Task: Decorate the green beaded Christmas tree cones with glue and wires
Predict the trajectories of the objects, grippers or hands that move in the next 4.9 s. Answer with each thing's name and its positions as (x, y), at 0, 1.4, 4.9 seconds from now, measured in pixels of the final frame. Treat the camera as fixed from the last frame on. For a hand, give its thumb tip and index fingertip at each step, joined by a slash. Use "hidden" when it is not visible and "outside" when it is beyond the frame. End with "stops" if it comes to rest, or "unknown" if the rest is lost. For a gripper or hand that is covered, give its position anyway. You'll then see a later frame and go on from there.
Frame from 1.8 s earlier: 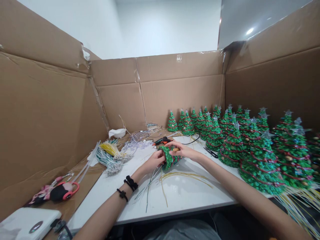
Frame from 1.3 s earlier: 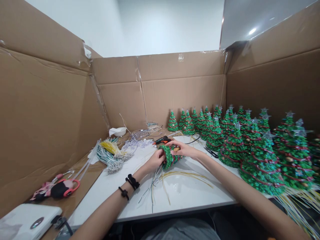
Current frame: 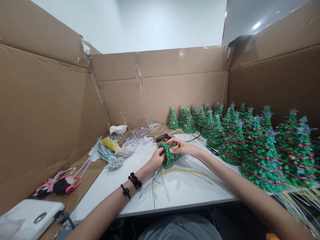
left hand: (171, 154)/(171, 154) (173, 154)/(172, 153) (166, 150)/(163, 156)

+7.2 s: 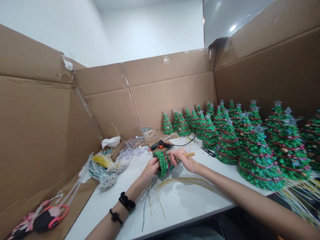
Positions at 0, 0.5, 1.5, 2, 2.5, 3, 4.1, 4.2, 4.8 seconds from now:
wooden-handled hook tool: (186, 155) (189, 165) (188, 166) (187, 167) (185, 169) (186, 170) (189, 149) stops
left hand: (165, 161)/(164, 164) (162, 161)/(165, 160) (162, 162)/(165, 161) (161, 161)/(163, 163) (162, 162)/(163, 164) (163, 161)/(163, 164) (157, 173)/(153, 186) (155, 171)/(150, 184) (155, 155)/(152, 155)
right hand: (173, 152)/(177, 166) (174, 158)/(177, 170) (173, 159)/(168, 162) (172, 160)/(167, 158) (172, 162)/(167, 160) (172, 162)/(166, 160) (180, 152)/(176, 148) (180, 152)/(176, 148) (178, 149)/(174, 147)

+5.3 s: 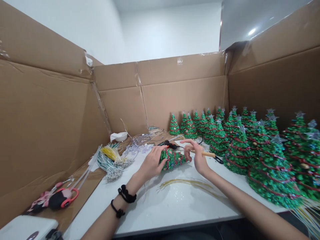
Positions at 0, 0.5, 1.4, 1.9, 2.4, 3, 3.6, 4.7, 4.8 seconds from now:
wooden-handled hook tool: (204, 153) (189, 162) (194, 154) (193, 152) (193, 155) (192, 159) (189, 162) (189, 155) (189, 156)
pale yellow wire strand: hidden (187, 180) (179, 166) (167, 130) (149, 129) (189, 144) (173, 161) (174, 174) (170, 177)
left hand: (166, 159)/(169, 148) (175, 177)/(171, 177) (171, 168)/(175, 167) (153, 148)/(157, 150) (149, 148)/(153, 152) (170, 158)/(171, 160) (167, 158)/(169, 165) (175, 163)/(176, 174) (174, 160)/(175, 169)
right hand: (192, 142)/(181, 145) (179, 154)/(174, 150) (185, 144)/(180, 142) (184, 143)/(184, 135) (180, 147)/(177, 141) (180, 147)/(176, 151) (174, 154)/(174, 164) (174, 155)/(173, 158) (173, 155)/(174, 159)

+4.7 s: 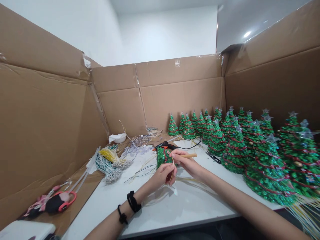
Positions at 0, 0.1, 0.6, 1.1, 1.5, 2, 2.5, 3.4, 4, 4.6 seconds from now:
wooden-handled hook tool: (187, 156) (187, 157) (188, 155) (187, 157) (186, 157) (188, 155) (187, 159) (204, 145) (191, 164) (183, 168)
pale yellow wire strand: (173, 175) (169, 178) (165, 179) (161, 177) (166, 179) (164, 179) (168, 179) (177, 154) (173, 156) (168, 157)
left hand: (174, 164)/(175, 175) (172, 162)/(174, 170) (174, 162)/(173, 168) (169, 162)/(170, 167) (172, 164)/(172, 170) (174, 163)/(170, 167) (176, 164)/(174, 169) (170, 162)/(170, 166) (167, 161)/(168, 163) (167, 158)/(168, 162)
right hand: (172, 156)/(171, 159) (172, 156)/(173, 161) (173, 154)/(176, 159) (173, 156)/(172, 159) (174, 158)/(175, 162) (175, 153)/(175, 157) (174, 153)/(175, 155) (195, 136)/(193, 132) (181, 150)/(176, 145) (171, 157)/(169, 159)

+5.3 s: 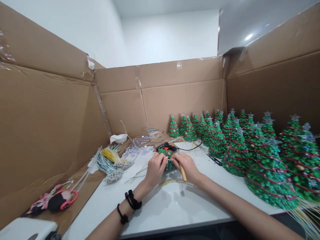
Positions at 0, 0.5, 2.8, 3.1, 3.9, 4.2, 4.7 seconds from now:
green beaded Christmas tree cone: (169, 160) (167, 160) (168, 163) (168, 163) (170, 167) stops
wooden-handled hook tool: (182, 172) (184, 167) (182, 166) (182, 166) (180, 171) (183, 164) (182, 170)
left hand: (167, 157)/(166, 165) (160, 154)/(162, 161) (168, 168)/(175, 165) (169, 166)/(174, 163) (171, 166)/(171, 168) (172, 165)/(172, 167) (172, 165)/(173, 165)
right hand: (171, 159)/(171, 164) (172, 158)/(172, 160) (177, 159)/(177, 160) (177, 157)/(176, 159) (175, 161)/(175, 164) (179, 153)/(176, 155) (176, 158)/(172, 158)

